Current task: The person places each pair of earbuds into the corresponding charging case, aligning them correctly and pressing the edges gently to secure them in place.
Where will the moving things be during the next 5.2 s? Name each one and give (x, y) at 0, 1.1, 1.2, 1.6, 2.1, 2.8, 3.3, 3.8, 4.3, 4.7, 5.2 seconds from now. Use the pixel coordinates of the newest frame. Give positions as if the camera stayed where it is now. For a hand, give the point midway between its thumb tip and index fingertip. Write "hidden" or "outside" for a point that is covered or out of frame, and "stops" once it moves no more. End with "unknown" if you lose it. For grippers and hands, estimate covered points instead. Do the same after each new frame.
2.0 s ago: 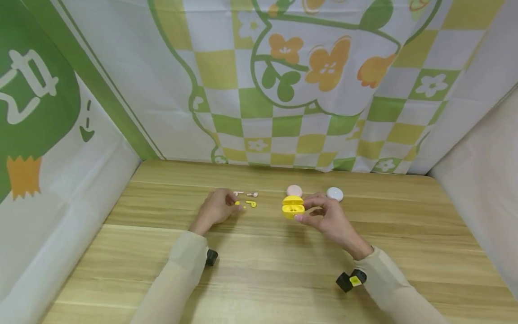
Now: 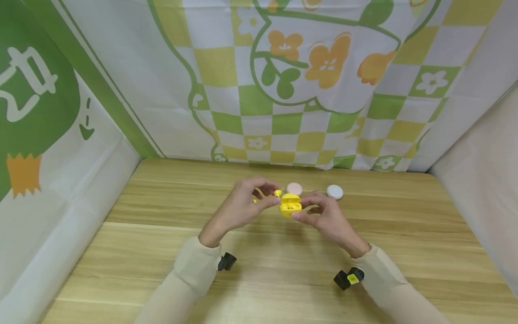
left hand: (273, 195) (284, 203) (285, 203) (285, 203) (269, 188) (251, 197) (250, 199) (250, 203) (251, 200) stops

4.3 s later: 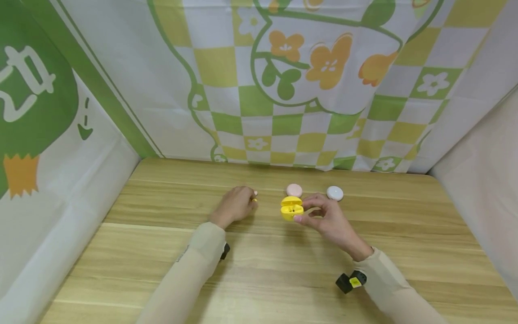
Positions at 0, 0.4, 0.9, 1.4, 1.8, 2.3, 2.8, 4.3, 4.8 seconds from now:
yellow earbud: (255, 201) (255, 201) (256, 201) (259, 198) (259, 196) (261, 193) (264, 193) (277, 191) (279, 192)
left hand: (250, 201) (253, 198) (252, 200) (253, 197) (254, 195) (256, 191) (259, 192) (271, 191) (273, 193)

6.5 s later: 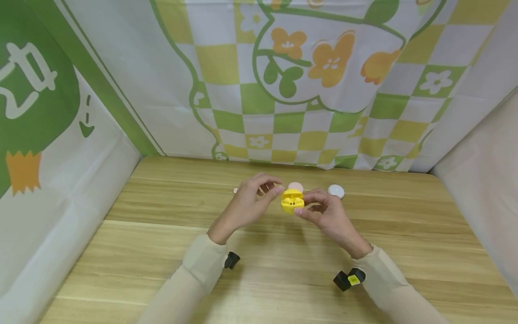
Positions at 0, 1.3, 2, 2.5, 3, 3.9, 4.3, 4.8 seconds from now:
yellow charging case: (292, 202) (292, 204) (293, 204) (291, 209) (295, 212) (336, 211) (338, 210) (339, 208)
left hand: (276, 187) (280, 195) (281, 203) (281, 206) (277, 203) (261, 198) (260, 198) (247, 194)
right hand: (287, 205) (286, 207) (286, 205) (282, 211) (284, 214) (324, 209) stops

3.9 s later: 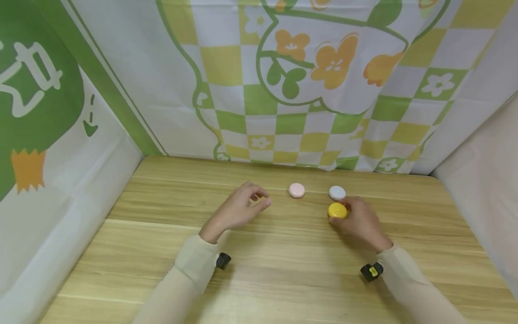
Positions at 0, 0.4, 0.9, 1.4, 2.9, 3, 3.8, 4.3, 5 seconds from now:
pink charging case: (297, 190) (297, 190) (297, 190) (297, 190) (296, 190) (296, 189) (286, 195) (284, 198) (289, 197)
left hand: (263, 198) (262, 198) (249, 194) (238, 195) (256, 210) (259, 207) (271, 197) (273, 201) (275, 200)
right hand: (325, 210) (328, 210) (329, 208) (324, 201) (287, 191) (287, 190) (279, 197) (279, 200) (282, 201)

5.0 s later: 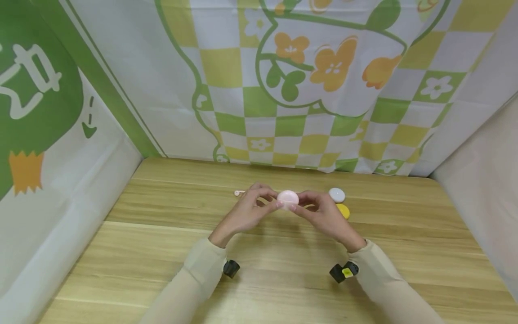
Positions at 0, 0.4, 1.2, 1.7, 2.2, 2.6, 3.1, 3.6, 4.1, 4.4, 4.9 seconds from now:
pink earbud: (238, 193) (238, 193) (238, 193) (238, 193) (238, 193) (238, 193) (239, 192) (241, 191) (242, 189) (250, 184) (260, 186)
left hand: (274, 202) (274, 201) (277, 197) (275, 195) (257, 184) (238, 189) (232, 192) (234, 193) (234, 190) (243, 186) (252, 187)

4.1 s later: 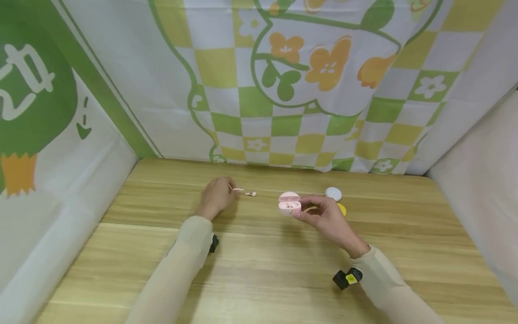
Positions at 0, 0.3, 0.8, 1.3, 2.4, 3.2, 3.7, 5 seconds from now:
pink earbud: (238, 189) (246, 184) (256, 186) (261, 188) (263, 191) (268, 194) (277, 199) hidden
left hand: (231, 191) (240, 186) (248, 187) (254, 188) (258, 192) (263, 194) (273, 201) (258, 183)

